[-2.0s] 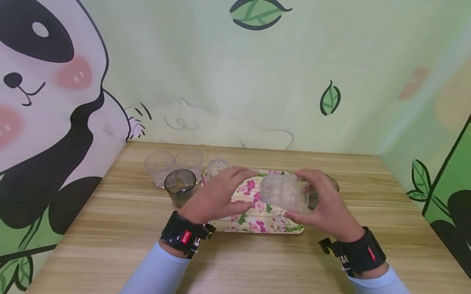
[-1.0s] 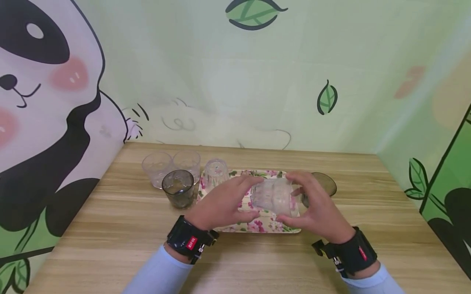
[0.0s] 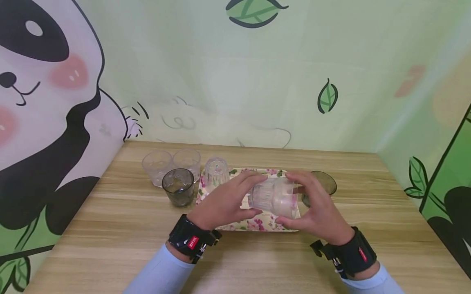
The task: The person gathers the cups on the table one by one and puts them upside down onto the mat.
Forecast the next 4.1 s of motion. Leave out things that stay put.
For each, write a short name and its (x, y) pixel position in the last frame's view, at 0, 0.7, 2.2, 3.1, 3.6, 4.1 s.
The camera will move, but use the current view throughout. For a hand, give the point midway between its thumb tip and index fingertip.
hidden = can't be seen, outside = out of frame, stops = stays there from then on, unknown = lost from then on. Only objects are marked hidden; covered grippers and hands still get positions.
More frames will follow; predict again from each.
clear faceted glass cup: (273, 197) (274, 194) (257, 187) (260, 186) (256, 180) (250, 177)
left hand: (259, 190) (259, 190) (250, 185) (257, 178) (254, 175) (250, 171)

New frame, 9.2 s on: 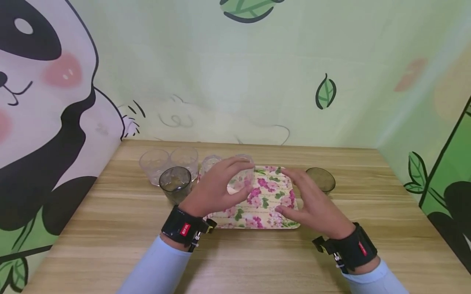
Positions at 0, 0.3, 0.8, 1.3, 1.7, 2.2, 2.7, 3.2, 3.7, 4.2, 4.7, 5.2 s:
left hand: (250, 174) (251, 176) (254, 179) stops
right hand: (273, 186) (274, 185) (275, 186) (276, 186) (278, 185) (282, 182) (285, 180) (289, 179) (292, 178) (294, 176) stops

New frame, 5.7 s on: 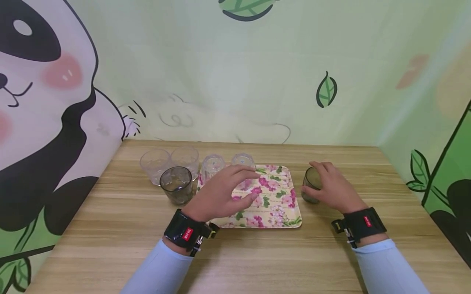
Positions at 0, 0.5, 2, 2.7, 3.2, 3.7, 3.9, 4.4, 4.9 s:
smoky gray glass cup: (316, 184) (315, 185) (316, 181) (311, 176) (307, 177) (300, 181) (296, 184) (291, 187) (287, 190)
right hand: (298, 173) (298, 176) (303, 171) (301, 166) (299, 168) (293, 173) (291, 176) (288, 180) (285, 183)

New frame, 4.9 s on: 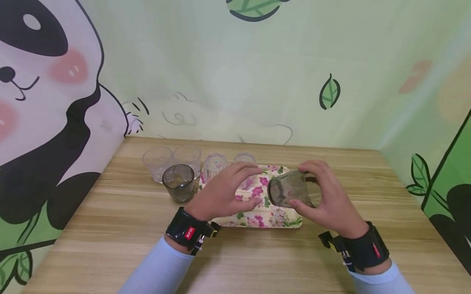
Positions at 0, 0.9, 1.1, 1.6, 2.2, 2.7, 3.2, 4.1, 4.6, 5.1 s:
smoky gray glass cup: (291, 189) (291, 191) (289, 191) (288, 191) (286, 191) (285, 192) (281, 195) (277, 190) (270, 190) (267, 194)
left hand: (257, 182) (257, 184) (257, 185) (257, 185) (258, 186) (263, 191) (267, 192) (261, 186) stops
right hand: (287, 183) (288, 184) (287, 185) (288, 183) (285, 183) (283, 184) (279, 188) (291, 177) (289, 178) (285, 181)

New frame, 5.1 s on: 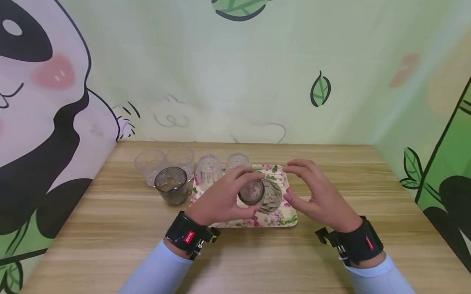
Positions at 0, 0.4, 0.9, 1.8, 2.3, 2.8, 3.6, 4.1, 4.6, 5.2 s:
smoky gray glass cup: (261, 194) (258, 190) (262, 182) (269, 177) (269, 176) (268, 176) stops
left hand: (257, 188) (259, 183) (262, 176) (269, 172) (268, 172) (269, 172) (269, 171) (267, 170) (266, 166) (263, 171)

